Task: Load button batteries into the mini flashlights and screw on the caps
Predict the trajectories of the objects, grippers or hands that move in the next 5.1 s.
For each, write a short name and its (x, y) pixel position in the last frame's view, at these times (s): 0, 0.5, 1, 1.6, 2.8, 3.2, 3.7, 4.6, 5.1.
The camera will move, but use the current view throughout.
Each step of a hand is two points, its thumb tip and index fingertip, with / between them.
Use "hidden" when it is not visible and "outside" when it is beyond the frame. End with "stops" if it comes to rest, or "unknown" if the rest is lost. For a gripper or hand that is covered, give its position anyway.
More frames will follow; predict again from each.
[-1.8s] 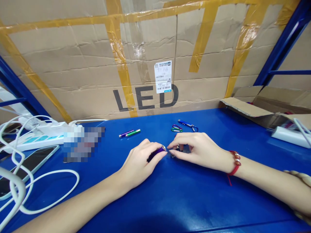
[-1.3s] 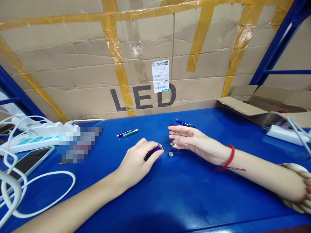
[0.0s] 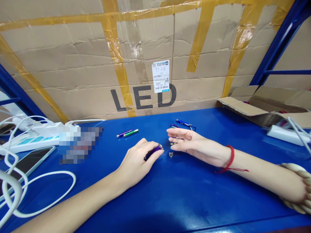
small silver flashlight end cap: (171, 155) (171, 155) (171, 155) (171, 155) (171, 155) hidden hidden (166, 150) (165, 145)
right hand: (173, 148)/(165, 131) (171, 149)/(165, 132) (172, 151)/(166, 134) (174, 148)/(167, 134) (168, 151)/(163, 145) (166, 158)/(166, 156) (166, 155)/(167, 153) (167, 150)/(169, 150) (166, 143)/(166, 145)

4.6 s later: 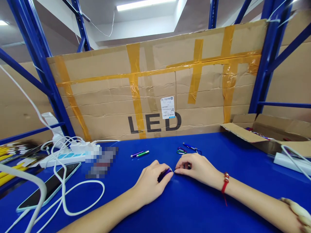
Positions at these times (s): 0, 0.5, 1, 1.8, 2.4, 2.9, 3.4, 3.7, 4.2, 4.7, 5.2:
purple mini flashlight body: (164, 173) (165, 170) (167, 171) (172, 182) (172, 180) (171, 177) (169, 173) (168, 172) (169, 173) (170, 178) (171, 179)
small silver flashlight end cap: (175, 171) (174, 166) (174, 168) (178, 183) (177, 181) (174, 176) (172, 172) (171, 172) (173, 172) (175, 178) (175, 179)
left hand: (171, 172)/(172, 175) (168, 171)/(172, 172) (171, 171)/(174, 174) (175, 185)/(175, 187) (174, 180)/(174, 181) (172, 178)/(176, 174) (167, 173)/(173, 172) (168, 172)/(172, 172) (170, 174)/(174, 173) (171, 178)/(177, 180) (172, 179)/(172, 182)
right hand: (175, 171)/(177, 171) (175, 164)/(174, 166) (174, 167)/(174, 169) (175, 186)/(179, 190) (174, 179)/(183, 195) (171, 176)/(182, 192) (171, 173)/(178, 180) (174, 175)/(172, 170) (177, 173)/(174, 171) (174, 177)/(177, 178) (175, 182)/(179, 182)

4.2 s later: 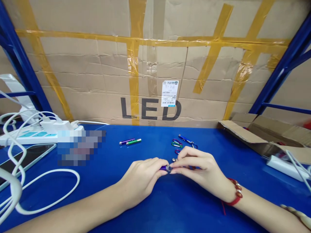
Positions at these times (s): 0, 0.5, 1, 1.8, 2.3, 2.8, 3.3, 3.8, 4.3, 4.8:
purple mini flashlight body: (163, 168) (164, 174) (164, 175) (166, 174) (164, 169) (163, 170) (161, 172) (159, 169) (162, 167) (162, 169)
small silver flashlight end cap: (169, 169) (171, 175) (170, 176) (171, 174) (170, 169) (169, 169) (168, 169) (167, 166) (169, 167) (169, 169)
left hand: (165, 170)/(169, 169) (165, 174)/(171, 176) (166, 175)/(166, 179) (167, 176)/(175, 172) (165, 172)/(173, 170) (165, 171)/(171, 170) (165, 172)/(170, 170) (165, 170)/(167, 167) (164, 169)/(168, 167) (166, 171)/(170, 169)
right hand: (174, 171)/(170, 167) (170, 174)/(172, 175) (172, 182)/(173, 179) (171, 176)/(177, 182) (170, 173)/(176, 178) (170, 174)/(174, 176) (169, 174)/(171, 174) (168, 169)/(169, 169) (174, 168)/(169, 164) (172, 170)/(171, 166)

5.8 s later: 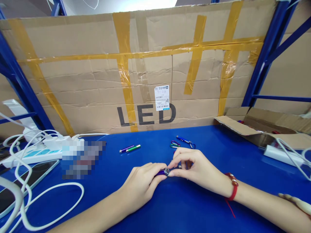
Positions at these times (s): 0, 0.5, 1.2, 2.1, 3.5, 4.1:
purple mini flashlight body: (161, 173) (161, 173) (162, 178) (163, 177) (161, 178) (168, 187)
small silver flashlight end cap: (167, 172) (167, 173) (168, 179) (168, 177) (168, 175) (172, 187)
left hand: (163, 175)/(168, 173) (163, 175)/(168, 174) (164, 179)/(163, 184) (165, 179)/(173, 174) (165, 177)/(162, 181) (167, 186)/(164, 193)
right hand: (168, 175)/(169, 171) (167, 176)/(169, 172) (166, 182)/(171, 179) (168, 186)/(174, 181) (167, 181)/(174, 180) (171, 197)/(172, 188)

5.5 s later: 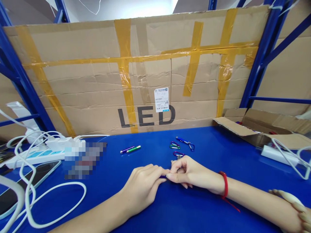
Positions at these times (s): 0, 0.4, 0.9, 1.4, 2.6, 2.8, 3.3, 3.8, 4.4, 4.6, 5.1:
purple mini flashlight body: (163, 177) (162, 177) (162, 176) (161, 175) (160, 172) (160, 170) (161, 171) (161, 170) (165, 177) (165, 177) (162, 173)
small silver flashlight end cap: (167, 176) (167, 177) (166, 175) (166, 174) (165, 171) (164, 169) (165, 170) (165, 169) (170, 177) (169, 176) (167, 172)
left hand: (163, 177)/(170, 177) (162, 177)/(168, 179) (164, 177)/(170, 176) (164, 176)/(169, 176) (160, 173)/(166, 174) (160, 172)/(165, 173) (161, 172)/(167, 172) (161, 171)/(167, 171) (164, 177)/(170, 179) (164, 178)/(171, 177) (163, 173)/(171, 170)
right hand: (164, 181)/(174, 183) (166, 182)/(172, 184) (166, 178)/(172, 182) (165, 175)/(171, 181) (166, 181)/(169, 176) (165, 176)/(167, 172) (165, 172)/(166, 170) (165, 171)/(167, 170) (169, 184)/(173, 180) (168, 184)/(174, 180) (164, 173)/(174, 179)

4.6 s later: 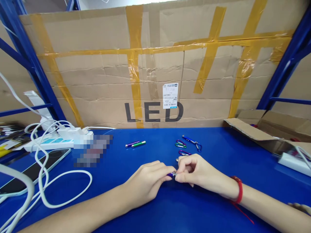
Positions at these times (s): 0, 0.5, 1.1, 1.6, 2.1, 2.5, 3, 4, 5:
purple mini flashlight body: (170, 175) (167, 170) (165, 167) (167, 170) (167, 174) (167, 172) (166, 170) (161, 156) (166, 159)
small silver flashlight end cap: (174, 175) (172, 170) (171, 166) (173, 171) (173, 174) (172, 172) (171, 169) (167, 157) (171, 159)
left hand: (169, 176)/(176, 176) (168, 171)/(177, 168) (166, 167)/(172, 167) (167, 171)/(173, 172) (168, 174)/(169, 179) (170, 175)/(175, 173) (168, 171)/(174, 169) (165, 156)/(168, 158) (168, 163)/(170, 157)
right hand: (173, 183)/(180, 179) (170, 171)/(179, 178) (173, 168)/(172, 165) (172, 173)/(175, 171) (170, 178)/(176, 178) (170, 174)/(181, 180) (170, 171)/(178, 175) (166, 157)/(168, 152) (172, 164)/(172, 157)

